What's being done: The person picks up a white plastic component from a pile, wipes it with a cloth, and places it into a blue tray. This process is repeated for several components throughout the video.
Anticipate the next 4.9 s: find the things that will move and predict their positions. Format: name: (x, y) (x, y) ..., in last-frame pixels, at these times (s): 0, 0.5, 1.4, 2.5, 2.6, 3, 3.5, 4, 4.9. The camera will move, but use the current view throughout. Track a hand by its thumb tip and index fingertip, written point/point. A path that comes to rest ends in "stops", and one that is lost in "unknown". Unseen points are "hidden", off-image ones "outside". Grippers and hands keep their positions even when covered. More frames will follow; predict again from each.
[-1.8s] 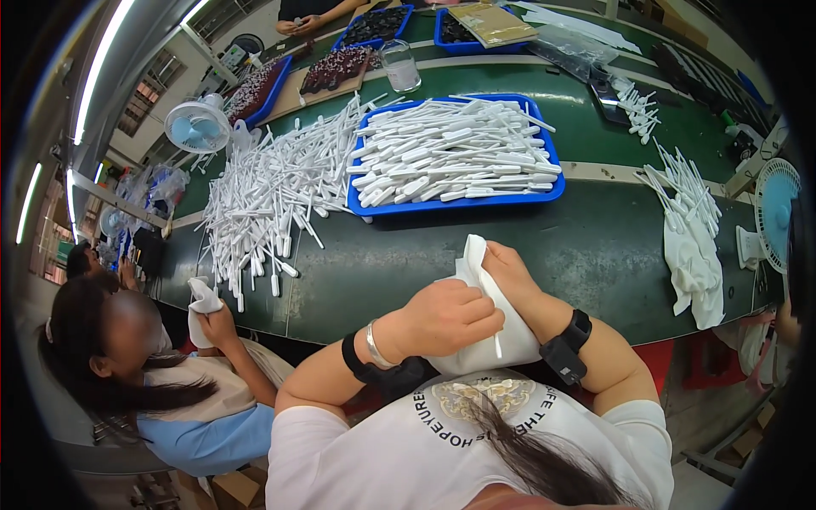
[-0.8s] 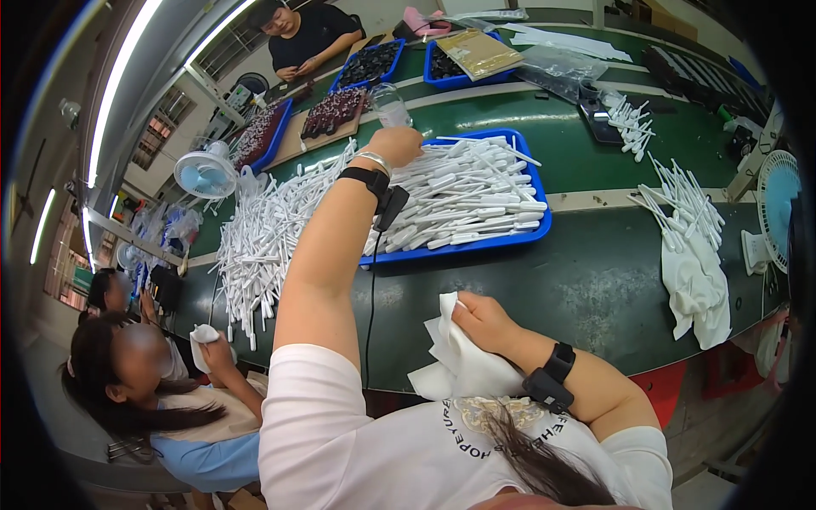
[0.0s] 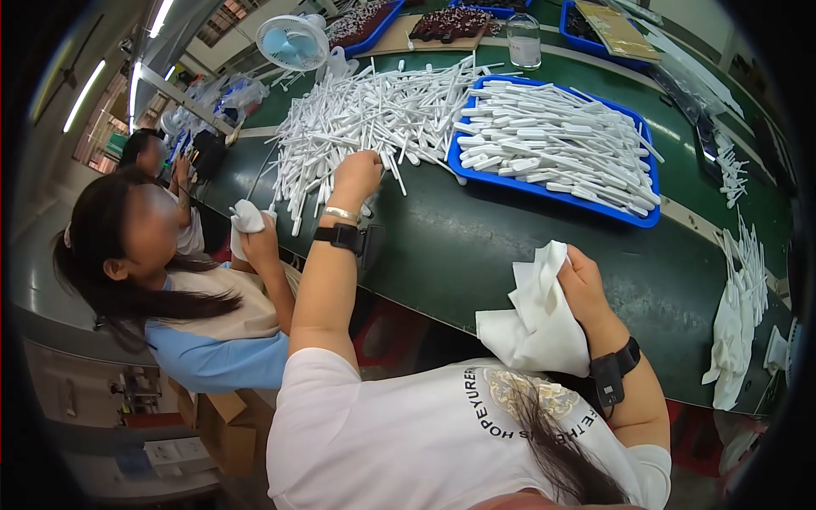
white wiping cloth: (538, 321) (538, 319) (545, 291) (541, 295) (544, 299) (546, 310) (567, 295) (537, 290) (529, 331)
white plastic stick component: hidden (382, 180) (512, 228) (564, 251) (567, 257) (552, 269) (541, 288) (571, 253) (516, 265)
left hand: (381, 164)/(374, 165) (385, 176)/(382, 186) (505, 264)/(513, 262) (535, 281)/(544, 279) (531, 280)/(543, 281) (521, 286)/(535, 297) (512, 302)/(523, 302) (535, 286)/(540, 260) (522, 260)/(523, 265)
right hand: (556, 255)/(543, 259) (556, 252)/(544, 255) (575, 241)/(554, 231) (549, 271)/(543, 255) (552, 271)/(545, 256) (563, 265)/(554, 252) (589, 248)/(579, 235) (545, 278)/(537, 264) (530, 288)/(523, 278)

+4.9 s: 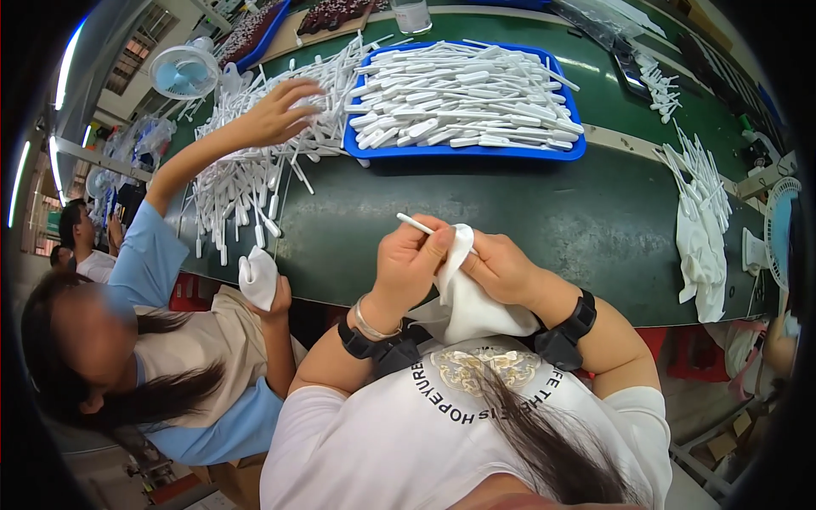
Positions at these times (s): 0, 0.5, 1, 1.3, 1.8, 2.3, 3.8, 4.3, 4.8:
white wiping cloth: (472, 300) (472, 297) (474, 299) (474, 299) (472, 292) (474, 288) (469, 265) stops
white plastic stick component: (436, 235) (404, 222) (392, 224) (426, 237) (402, 240) (434, 232) (430, 27) (438, 49) hidden
left hand: (441, 228)/(445, 233) (407, 213)/(412, 218) (384, 212)/(389, 216) (437, 231)/(437, 235) (396, 232)/(405, 229) (451, 242)/(453, 231) (424, 24)/(428, 26) (426, 41)/(435, 48) (289, 157)/(295, 151)
right hand: (460, 254)/(451, 246) (462, 252)/(455, 242) (464, 255)/(460, 240) (456, 261)/(448, 247) (472, 230)/(452, 231) (474, 225)/(456, 223) (478, 208)/(478, 205) (475, 214)/(477, 214) (480, 215)/(484, 208)

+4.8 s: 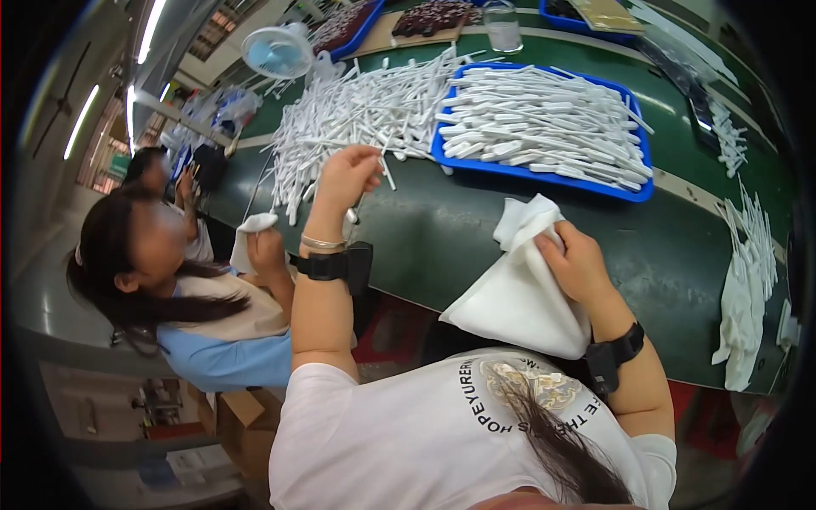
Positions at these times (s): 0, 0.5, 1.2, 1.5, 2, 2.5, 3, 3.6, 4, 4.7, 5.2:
white wiping cloth: (523, 291) (522, 294) (523, 293) (524, 289) (530, 269) (524, 274) (538, 267) (557, 239) (548, 254) (563, 251) (558, 255)
white plastic stick component: (446, 170) (438, 174) (414, 194) (407, 219) (460, 206) (495, 190) (529, 224) (614, 356) (529, 221) (543, 261) (527, 271)
left hand: (374, 154)/(380, 149) (458, 175)/(432, 171) (417, 208)/(399, 205) (404, 237)/(403, 242) (469, 236)/(480, 240) (498, 223)/(506, 223) (518, 261)/(528, 263) (569, 381)/(576, 381) (514, 263)/(523, 262) (517, 290)/(516, 275) (515, 288)/(510, 278)
right hand: (544, 241)/(549, 234) (547, 242)/(552, 236) (545, 243)/(551, 238) (547, 242)/(547, 234) (564, 240)/(549, 227) (543, 255)/(539, 251) (548, 243)/(542, 235) (553, 240)/(546, 222) (545, 252)/(530, 240) (557, 248)/(553, 232) (559, 238)/(556, 214)

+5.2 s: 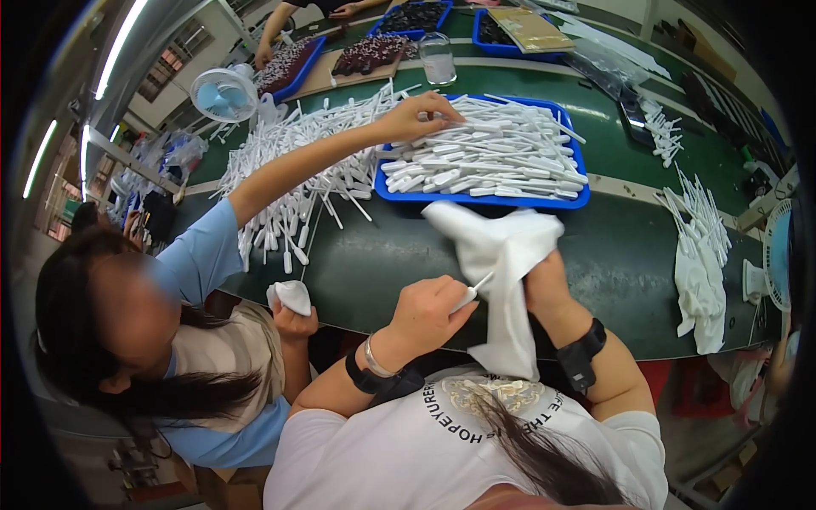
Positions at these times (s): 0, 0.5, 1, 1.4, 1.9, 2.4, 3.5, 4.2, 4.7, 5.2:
white wiping cloth: (506, 268) (509, 265) (507, 267) (482, 276) (480, 305) (489, 301) (477, 296) (508, 304) (509, 304) (497, 313)
white plastic stick component: (478, 286) (478, 280) (459, 305) (467, 291) (453, 256) (428, 259) (426, 274) (464, 296) (458, 266) (448, 113)
left hand: (470, 305)/(464, 296) (461, 304)/(453, 298) (424, 321)/(430, 325) (463, 287)/(472, 292) (452, 250)/(455, 243) (414, 250)/(417, 252) (415, 267)/(417, 272) (452, 305)/(454, 293) (435, 251)/(444, 246) (457, 124)/(445, 120)
right hand: (505, 252)/(499, 230) (510, 251)/(504, 233) (510, 273)/(508, 226) (481, 292)/(466, 277) (479, 280)/(467, 264) (482, 279)/(468, 265) (477, 287)/(474, 279) (505, 256)/(484, 262) (500, 273)/(480, 266) (480, 271)/(467, 287)

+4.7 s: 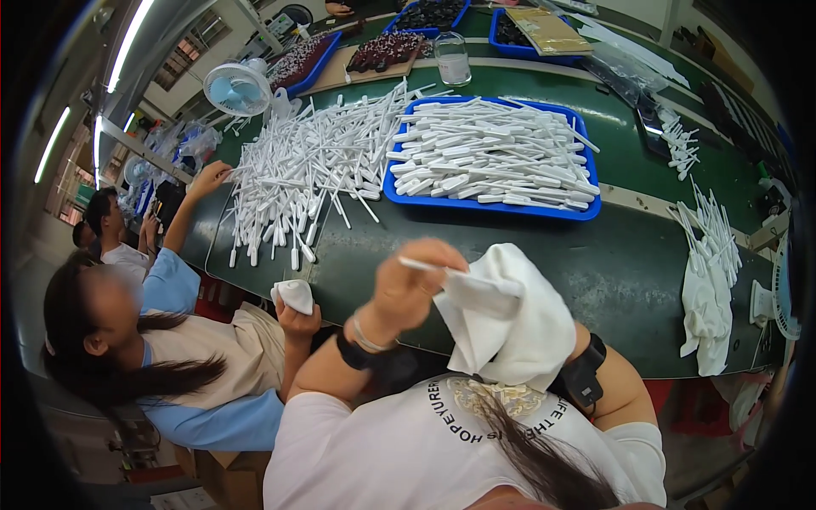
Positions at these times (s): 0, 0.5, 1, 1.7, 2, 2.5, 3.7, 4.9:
white wiping cloth: (510, 316) (499, 323) (496, 322) (493, 323) (494, 320) (495, 289) (493, 277) (485, 290)
white plastic stick component: (459, 277) (461, 115) hidden hidden hidden hidden hidden hidden
white plastic stick component: hidden hidden hidden hidden (355, 191) (393, 228) (468, 267) (492, 267)
left hand: (437, 260)/(447, 255) (470, 127)/(458, 121) (363, 137)/(364, 135) (347, 185)/(352, 180) (346, 184)/(350, 181) (367, 238)/(365, 229) (463, 300)/(461, 300) (476, 305)/(476, 298)
right hand: (502, 284)/(484, 276) (484, 280)/(470, 295) (483, 277)/(467, 296) (483, 280)/(468, 293) (482, 281)/(468, 294) (513, 253)/(493, 244) (515, 256)/(494, 250) (479, 292)/(474, 279)

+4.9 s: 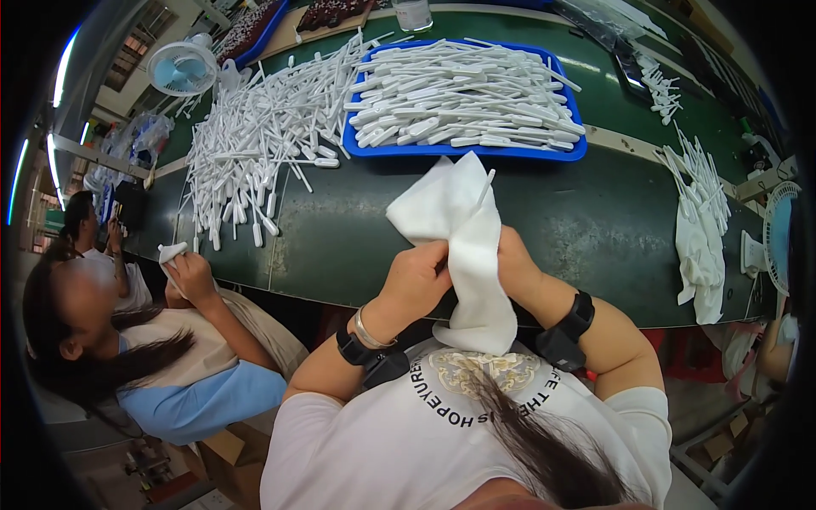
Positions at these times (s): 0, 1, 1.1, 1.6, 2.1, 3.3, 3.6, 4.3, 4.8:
white wiping cloth: (467, 245) (495, 254) (494, 257) (471, 237) (463, 280) (483, 301) (491, 291) (480, 283) (472, 283)
white plastic stick component: (472, 219) (443, 264) (445, 279) (479, 214) (399, 219) (491, 289) (453, 236) (453, 79) hidden
left hand: (459, 263)/(457, 254) (412, 281)/(414, 288) (408, 286)/(417, 299) (462, 249)/(475, 253) (381, 209)/(395, 207) (497, 301)/(503, 297) (451, 241)/(459, 230) (446, 72)/(448, 75) (375, 75)/(378, 68)
right hand: (461, 247)/(454, 234) (500, 219)/(488, 193) (501, 228)/(484, 204) (471, 245)/(457, 226) (455, 258)/(440, 249) (456, 241)/(445, 245) (474, 232)/(454, 239) (461, 242)/(444, 251) (464, 243)/(446, 248)

